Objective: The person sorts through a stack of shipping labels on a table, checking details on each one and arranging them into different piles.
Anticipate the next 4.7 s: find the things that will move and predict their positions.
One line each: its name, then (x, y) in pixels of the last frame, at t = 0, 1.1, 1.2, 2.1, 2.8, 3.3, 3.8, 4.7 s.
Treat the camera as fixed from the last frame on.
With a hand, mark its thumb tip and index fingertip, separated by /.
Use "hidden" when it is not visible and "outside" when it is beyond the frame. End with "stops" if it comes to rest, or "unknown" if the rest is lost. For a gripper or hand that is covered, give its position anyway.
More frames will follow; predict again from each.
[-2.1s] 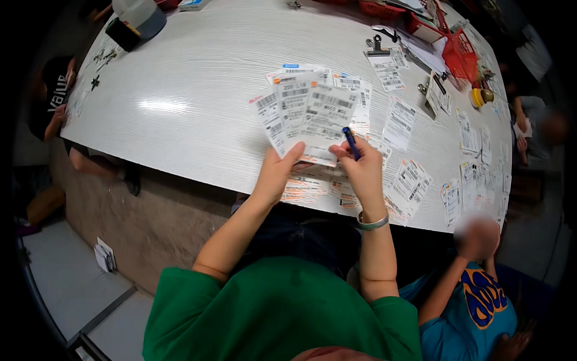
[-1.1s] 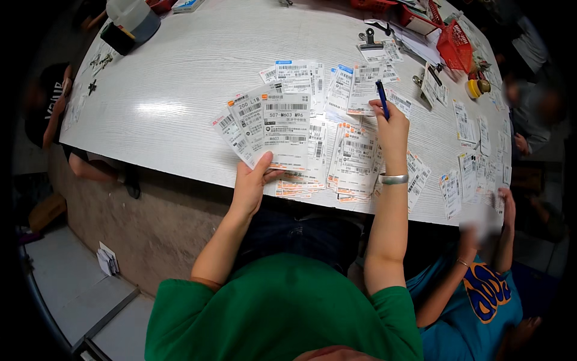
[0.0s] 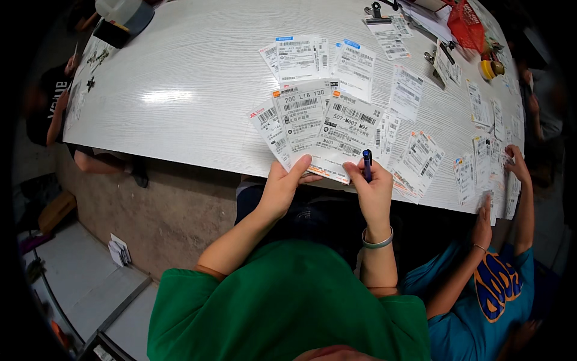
blue pen: (368, 165) (393, 184) (411, 188) (382, 194) (400, 196) (434, 187) (391, 113) (348, 121)
fan of shipping labels: (296, 126) (336, 131) (336, 132) (326, 135) (324, 135) (353, 141) (312, 138) (317, 100)
shipping label marked 200 L18: (304, 120) (343, 131) (344, 132) (346, 133) (370, 146) (418, 158) hidden hidden
shipping label with red logo: hidden hidden hidden hidden (343, 132) (373, 145) (365, 83) hidden
left hand: (306, 156)/(313, 147) (338, 154)/(342, 147) (337, 156)/(342, 148) (334, 165)/(339, 158) (349, 172)/(350, 161) (361, 173)/(363, 162) (333, 168)/(336, 157) (308, 157)/(312, 148)
right hand: (348, 165)/(353, 173) (389, 169)/(382, 167) (406, 173)/(396, 170) (372, 180)/(372, 173) (378, 179)/(380, 189) (421, 186)/(429, 194) (372, 106)/(370, 114) (340, 125)/(342, 125)

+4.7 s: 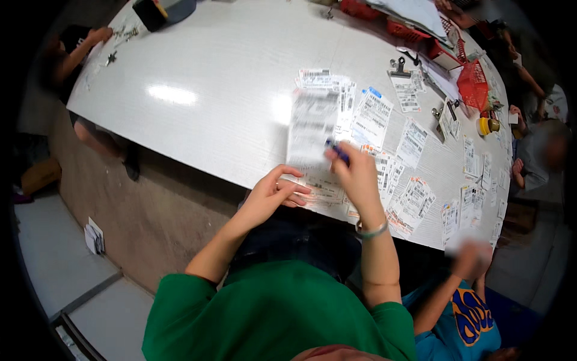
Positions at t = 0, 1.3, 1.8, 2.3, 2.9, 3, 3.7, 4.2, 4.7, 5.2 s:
blue pen: (339, 153) (442, 161) (445, 168) (456, 172) (438, 142) (428, 126) (433, 105) stops
left hand: (293, 183)/(299, 176) (236, 130)/(236, 118) (236, 130)/(235, 118) (236, 129)/(236, 118) (236, 128)/(235, 116) (233, 128)/(233, 116) (236, 132)/(235, 120) stops
right hand: (331, 156)/(334, 157) (439, 168)/(446, 162) (447, 157)/(451, 143) (458, 161)/(465, 149) (437, 148)/(439, 141) (430, 133)/(431, 129) (429, 183)/(429, 180) (423, 224)/(419, 229) stops

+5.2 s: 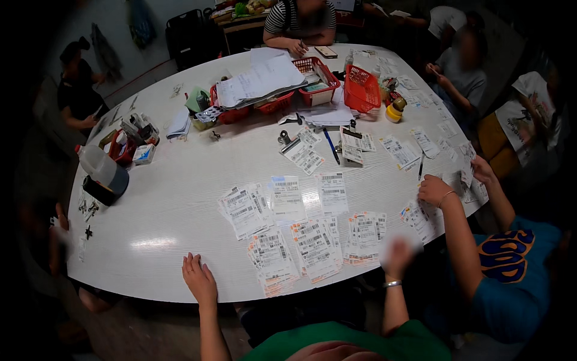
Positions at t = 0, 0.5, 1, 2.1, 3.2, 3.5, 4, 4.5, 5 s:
stack of orange-marked labels: (272, 260) (272, 260) (272, 260) (277, 274) (245, 281) (193, 216) (185, 207) stops
stack of orange-marked labels: (366, 237) (366, 237) (366, 237) (366, 237) (366, 237) (366, 237) (366, 237) (366, 237) (388, 252)
left hand: (203, 267)/(197, 258) (201, 268)/(196, 258) (239, 256)/(235, 245) (270, 256)/(275, 242) (246, 284)/(238, 275) (193, 226)/(188, 218) (206, 209)/(193, 194) (349, 254)/(354, 232) (369, 246)/(372, 221)
right hand: (397, 240)/(396, 245) (399, 240)/(397, 244) (400, 240)/(395, 245) (306, 304)/(303, 308) (257, 283)/(252, 267) (287, 297)/(279, 284) (367, 283)/(366, 275) (377, 263)/(384, 246) (394, 266)/(392, 264)

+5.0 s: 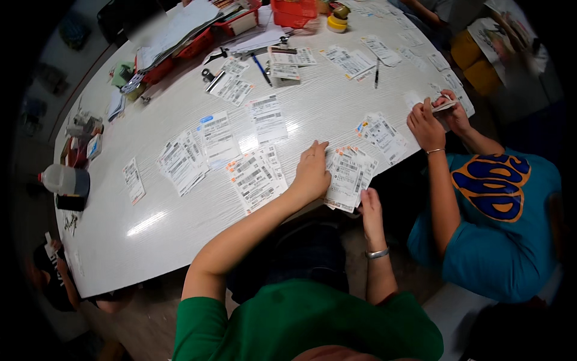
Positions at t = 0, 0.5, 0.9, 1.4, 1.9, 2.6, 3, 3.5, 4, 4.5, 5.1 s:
stack of orange-marked labels: (349, 178) (352, 182) (334, 171) (302, 170) (313, 108) (306, 110) stops
stack of orange-marked labels: (257, 179) (257, 179) (257, 179) (257, 179) (257, 179) (280, 217) (281, 227) (250, 217) (253, 214) (252, 213) (147, 243)
left hand: (326, 173)/(324, 144) (339, 176)/(331, 147) (322, 169)/(326, 162) (292, 182)/(285, 166) (238, 222)/(230, 204) (278, 200)/(276, 179) (266, 220)/(249, 196) (243, 215)/(238, 208) (253, 212)/(251, 204) (250, 212)/(249, 206) (157, 252)/(151, 244)
right hand: (361, 193)/(359, 190) (347, 192)/(347, 186) (336, 173)/(346, 154) (322, 176)/(326, 178) (332, 113)/(341, 114) (312, 219)/(303, 219) (289, 232)/(286, 225) (255, 212)/(254, 183) (258, 202)/(249, 190) (260, 208)/(255, 206) (261, 200)/(257, 183)

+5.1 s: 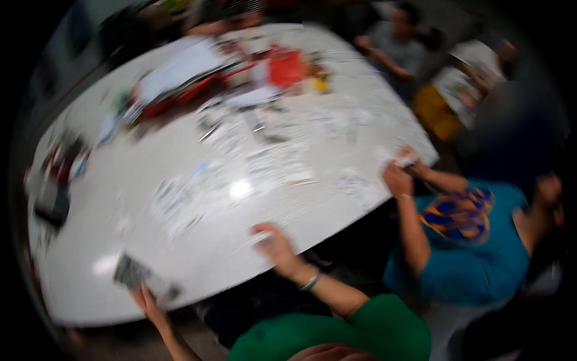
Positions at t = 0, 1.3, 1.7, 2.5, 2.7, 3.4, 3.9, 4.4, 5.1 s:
stack of orange-marked labels: (133, 273) (128, 208) stops
stack of black-and-white labels: (175, 206) (175, 206) (169, 191) (180, 172) (178, 168) (175, 206) (158, 180) stops
stack of blue-marked labels: (209, 185) (209, 185) (209, 185) (209, 185) (209, 185) (209, 185) (209, 185) (248, 231) (245, 241)
left hand: (145, 283)/(138, 275) (221, 247)/(212, 224) (194, 222)/(183, 205) (175, 181)/(174, 183) (174, 179)/(170, 172) (182, 207)/(176, 197) (153, 178)/(144, 169) (243, 219)/(249, 203) (238, 241)/(237, 234)
right hand: (263, 246)/(261, 230) (242, 249)/(238, 222) (234, 229)/(232, 206) (193, 215)/(190, 195) (191, 213)/(187, 193) (183, 208)/(177, 185) (222, 248)/(215, 231) (292, 281)/(284, 277) (255, 246)/(254, 235)

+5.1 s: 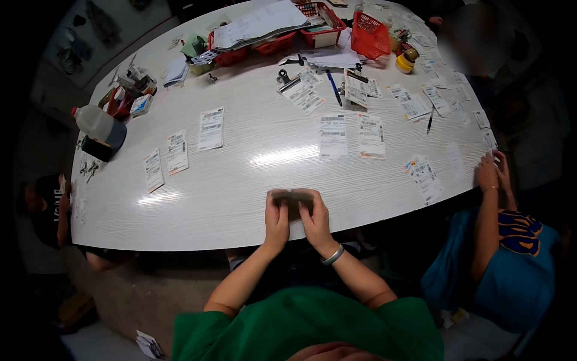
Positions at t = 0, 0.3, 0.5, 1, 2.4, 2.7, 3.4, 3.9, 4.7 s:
stack of orange-marked labels: (153, 171) (153, 171) (153, 171) (153, 171) (161, 168) (162, 179) (256, 220) stops
stack of blue-marked labels: (292, 198) (264, 130) (246, 111) (244, 119) stops
left hand: (286, 197)/(286, 190) (254, 127)/(252, 128) (237, 111)/(230, 108) (307, 126)/(301, 106) (167, 176)/(161, 181) (169, 188)/(166, 181) (263, 239)/(274, 234) (264, 242)/(271, 234) (261, 239)/(269, 233)
right hand: (302, 206)/(303, 194) (330, 203)/(332, 190) (331, 206)/(330, 196) (329, 211)/(325, 202) (339, 207)/(332, 204) (332, 207)/(326, 203) (285, 232)/(289, 235) (286, 234)/(296, 238) (287, 237)/(297, 240)

